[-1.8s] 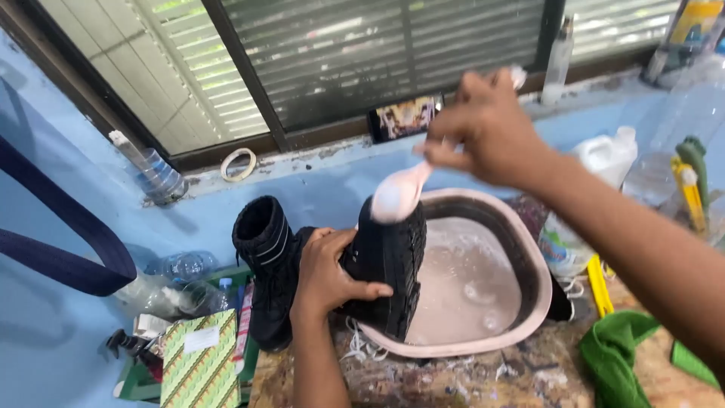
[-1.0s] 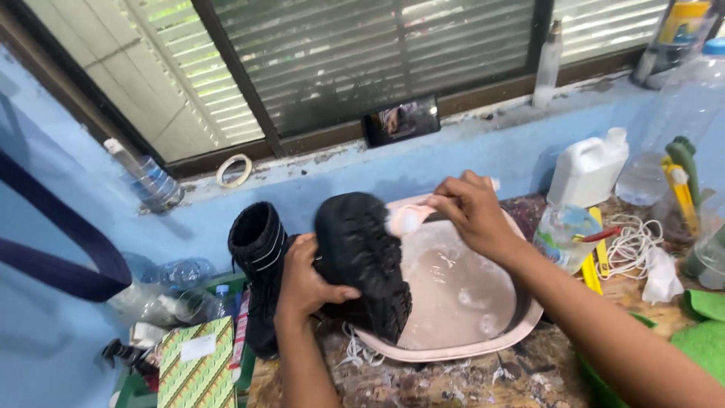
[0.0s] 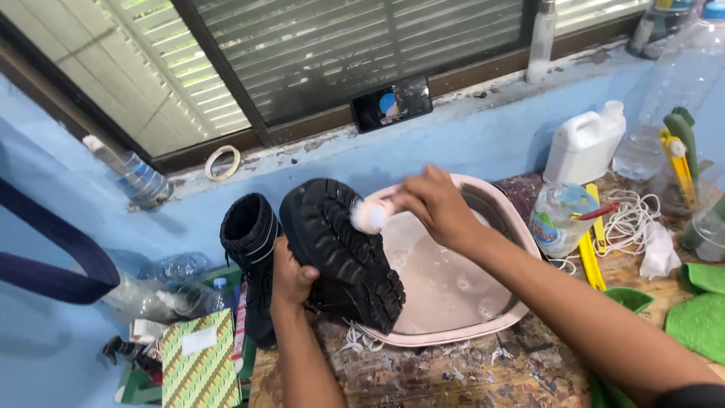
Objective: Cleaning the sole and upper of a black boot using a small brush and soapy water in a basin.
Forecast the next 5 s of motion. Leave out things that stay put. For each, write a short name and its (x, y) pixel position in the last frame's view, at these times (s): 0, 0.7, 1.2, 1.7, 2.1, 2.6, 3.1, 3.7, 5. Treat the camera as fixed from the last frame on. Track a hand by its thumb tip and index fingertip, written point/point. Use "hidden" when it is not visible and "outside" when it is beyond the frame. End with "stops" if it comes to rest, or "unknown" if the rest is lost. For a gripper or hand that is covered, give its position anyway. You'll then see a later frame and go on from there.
pink scrub brush: (403, 202) (407, 195) (420, 239) (417, 225) (426, 241) (411, 276) (417, 239) (426, 168) (368, 141)
left hand: (315, 272)/(329, 233) (309, 271)/(330, 224) (293, 260)/(324, 221) (303, 260)/(329, 222) (306, 261)/(323, 235) (310, 259)/(320, 247) (323, 241)/(320, 250) (331, 250)/(324, 252) (324, 265)/(320, 259)
right hand: (390, 201)/(403, 208) (397, 196)/(405, 200) (408, 246)/(418, 244) (406, 229)/(426, 226) (437, 265)/(426, 239) (419, 294)/(398, 260) (418, 249)/(399, 230) (402, 198)/(408, 196) (372, 188)/(356, 169)

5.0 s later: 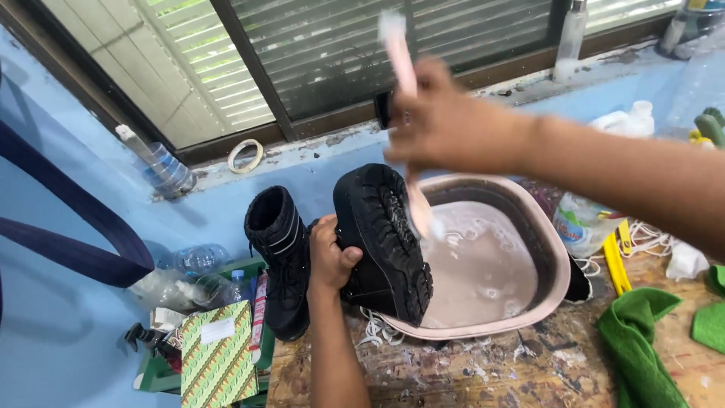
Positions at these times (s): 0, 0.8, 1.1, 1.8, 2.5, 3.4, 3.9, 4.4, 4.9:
black boot: (382, 244) (377, 249) (377, 249) (368, 243) (373, 245) (380, 241) (369, 242) (367, 244) (369, 237)
pink scrub brush: (408, 127) (386, 124) (384, 144) (396, 171) (379, 125) (459, 194) (441, 216) (446, 202) (447, 207)
left hand: (358, 250)/(349, 246) (356, 252)/(341, 247) (356, 250)/(346, 243) (347, 245)/(335, 241) (348, 245)/(338, 242) (358, 249)/(351, 242) (351, 263)/(352, 231) (343, 260)/(349, 231) (346, 250)/(352, 227)
right hand: (409, 174)/(395, 155) (385, 161)/(383, 148) (396, 182)/(368, 177) (383, 216)/(407, 201) (352, 163)/(393, 127) (435, 226)/(459, 208) (428, 244)/(425, 237) (420, 231)/(445, 215) (434, 218)/(446, 204)

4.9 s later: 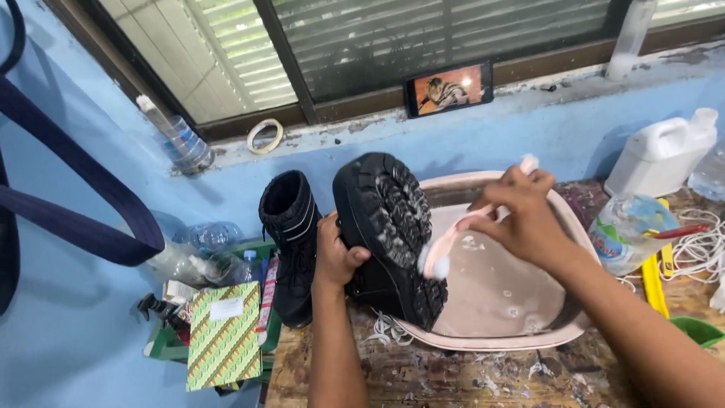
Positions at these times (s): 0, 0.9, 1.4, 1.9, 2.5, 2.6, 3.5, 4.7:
black boot: (387, 238) (387, 238) (389, 236) (390, 234) (383, 231) (381, 230) (376, 231) (361, 230)
pink scrub brush: (476, 215) (480, 227) (491, 238) (482, 232) (490, 221) (475, 258) stops
left hand: (363, 251)/(370, 224) (368, 256)/(369, 224) (369, 248)/(375, 218) (370, 247)/(375, 216) (363, 239)/(370, 219) (363, 239)/(370, 217) (357, 244)/(360, 227) (332, 246)/(334, 203)
right hand: (460, 225)/(475, 213) (468, 238)/(481, 227) (475, 252)/(491, 240) (468, 237)/(484, 229) (475, 234)/(490, 221) (453, 275)/(471, 266) (452, 278)/(468, 263) (458, 279)/(475, 266)

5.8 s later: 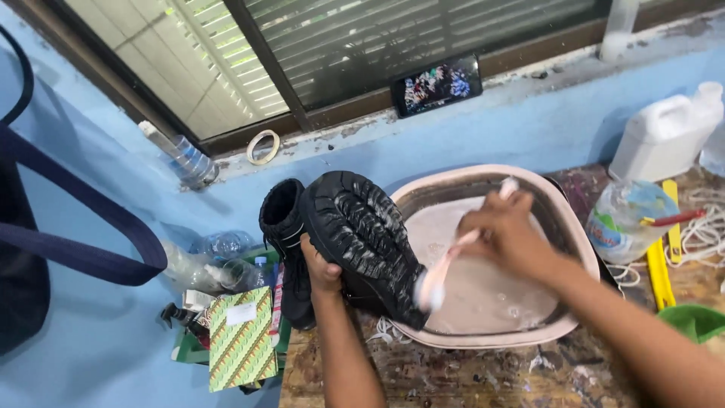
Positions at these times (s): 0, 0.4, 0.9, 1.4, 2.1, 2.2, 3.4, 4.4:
black boot: (362, 247) (367, 245) (354, 244) (362, 249) (356, 231) (352, 232) (382, 247) (378, 234)
pink scrub brush: (467, 240) (485, 222) (460, 239) (487, 221) (468, 250) (467, 246) (480, 174) (496, 246)
left hand: (347, 269)/(349, 234) (329, 272)/(345, 234) (329, 250)/(335, 215) (332, 281)/(336, 240) (328, 253)/(335, 232) (316, 240)/(339, 237) (358, 263)/(357, 241) (362, 253)/(345, 250)
right hand: (451, 260)/(462, 241) (469, 238)/(484, 226) (447, 255)/(463, 243) (477, 229)/(493, 223) (456, 264)/(468, 251) (457, 261)/(466, 251) (458, 184)/(477, 175) (490, 256)/(498, 242)

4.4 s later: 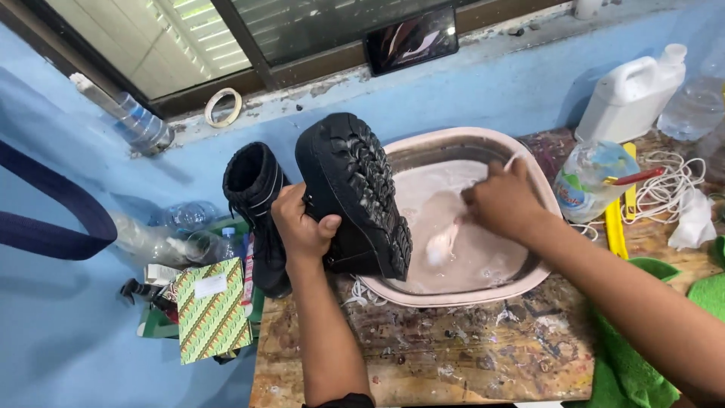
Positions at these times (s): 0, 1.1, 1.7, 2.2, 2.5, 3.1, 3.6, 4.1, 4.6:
black boot: (353, 198) (329, 190) (350, 197) (351, 206) (354, 208) (359, 209) (358, 210) (347, 205) (334, 203)
pink scrub brush: (470, 210) (462, 188) (446, 97) (418, 56) (409, 74) (424, 50) (435, 110) (449, 141) (470, 194)
left hand: (337, 217)/(319, 215) (303, 209)/(300, 208) (330, 216)/(308, 217) (323, 224)/(322, 208) (325, 227)/(329, 202) (336, 226)/(330, 206) (332, 231)/(332, 207) (317, 228)/(325, 202) (293, 223)/(319, 197)
right hand: (464, 220)/(472, 206) (449, 196)/(461, 186) (431, 115)/(455, 103) (397, 83)/(435, 67) (394, 94)/(408, 78) (403, 75)/(423, 58) (420, 116)/(438, 116) (438, 148)/(450, 151) (460, 200)/(471, 195)

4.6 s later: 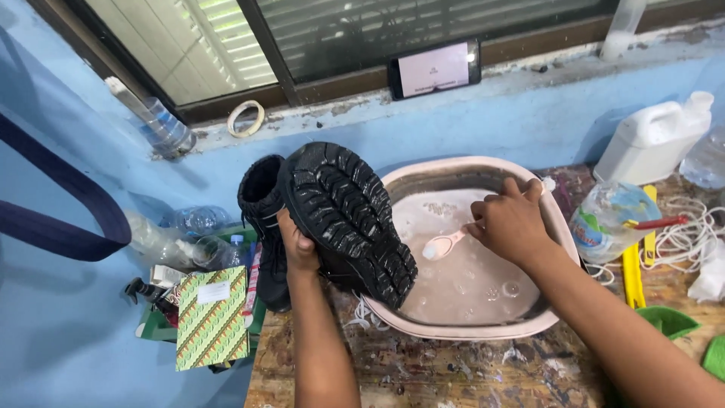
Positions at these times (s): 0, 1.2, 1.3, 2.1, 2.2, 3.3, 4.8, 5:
black boot: (344, 222) (351, 220) (353, 221) (358, 231) (360, 226) (350, 217) stops
pink scrub brush: (481, 223) (485, 209) (482, 182) (437, 134) (446, 125) (496, 182) (512, 211) (504, 228)
left hand: (303, 239)/(330, 214) (310, 235)/(329, 203) (311, 234)/(331, 202) (322, 245)/(330, 227) (322, 241)/(323, 234) (315, 232)/(307, 232) (317, 230)/(321, 233) (311, 227)/(319, 230)
right hand: (471, 228)/(482, 224) (477, 208)/(489, 210) (477, 179)/(492, 184) (424, 141)/(439, 129) (432, 134)/(452, 119) (486, 189)/(495, 187) (497, 225)/(505, 216) (491, 238)/(504, 228)

